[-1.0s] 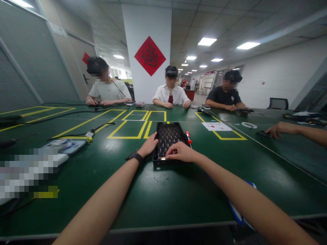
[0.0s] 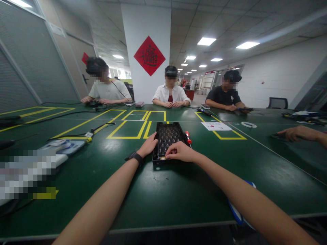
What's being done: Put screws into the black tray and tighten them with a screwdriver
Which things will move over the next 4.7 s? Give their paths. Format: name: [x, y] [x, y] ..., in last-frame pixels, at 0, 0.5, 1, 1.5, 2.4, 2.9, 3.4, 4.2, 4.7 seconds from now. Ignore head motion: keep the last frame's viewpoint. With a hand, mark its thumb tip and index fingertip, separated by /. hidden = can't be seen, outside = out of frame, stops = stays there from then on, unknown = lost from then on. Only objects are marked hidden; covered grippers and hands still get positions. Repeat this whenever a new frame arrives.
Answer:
red and black screwdriver: [189, 139] [189, 139] [189, 139] [189, 139] [189, 139] [189, 139] [189, 139] [189, 136] [198, 129]
small shiny metal plate: [163, 158] [164, 158] [163, 158] [163, 158] [164, 158] [164, 159] [164, 158] [172, 157] [172, 157]
right hand: [167, 158]/[166, 157] [167, 158]/[166, 157] [167, 159]/[166, 157] [167, 159]/[166, 157] [167, 158]/[166, 157] [167, 159]/[166, 157] [167, 159]/[167, 157] [186, 137]/[188, 139] [195, 127]/[191, 132]

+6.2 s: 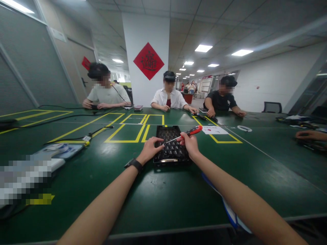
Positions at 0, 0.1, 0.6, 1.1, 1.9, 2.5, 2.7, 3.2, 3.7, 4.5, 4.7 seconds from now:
left hand: [163, 146]/[163, 141] [165, 147]/[164, 142] [166, 147]/[167, 144] [166, 148]/[167, 142] [166, 149]/[167, 142] [151, 134]/[159, 147] [157, 136]/[161, 154] [159, 138]/[163, 157] stops
right hand: [183, 133]/[180, 137] [183, 133]/[180, 137] [182, 134]/[180, 137] [182, 134]/[179, 136] [179, 134]/[177, 136] [179, 136]/[178, 140] stops

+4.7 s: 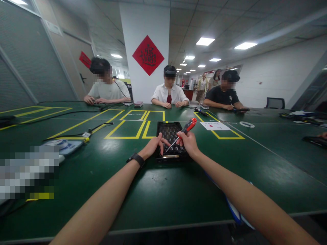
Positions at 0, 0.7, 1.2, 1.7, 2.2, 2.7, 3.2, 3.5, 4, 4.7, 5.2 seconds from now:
left hand: [161, 134]/[164, 153] [158, 140]/[159, 133] [169, 146]/[168, 146] [159, 142]/[161, 135] [163, 141]/[165, 135] [169, 146]/[169, 146] stops
right hand: [179, 132]/[178, 136] [185, 126]/[182, 130] [182, 129]/[180, 131] [183, 129]/[180, 129] [180, 130]/[178, 132] [180, 131]/[176, 128] [178, 131]/[175, 130] stops

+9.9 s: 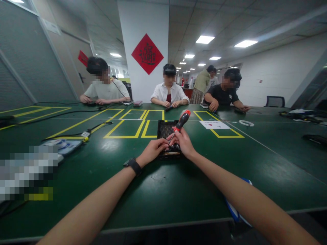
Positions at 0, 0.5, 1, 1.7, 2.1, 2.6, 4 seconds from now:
red and black screwdriver: [179, 125] [181, 127] [179, 126] [191, 125] [190, 127] [193, 125] [185, 125]
right hand: [177, 131]/[174, 129] [177, 130]/[174, 129] [178, 130]/[175, 129] [187, 127]/[185, 126] [186, 126]/[186, 128] [191, 124]/[188, 126] [182, 128]/[179, 126]

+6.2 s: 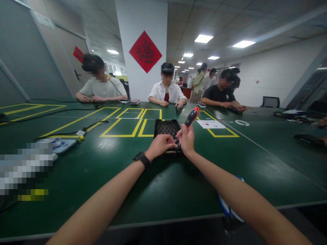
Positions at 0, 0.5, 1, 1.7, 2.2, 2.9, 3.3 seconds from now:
red and black screwdriver: [187, 123] [184, 123] [182, 122] stops
right hand: [185, 126]/[183, 127] [182, 128]/[179, 126] [181, 128]/[178, 126] [182, 127]/[179, 126] [181, 127]/[177, 125] stops

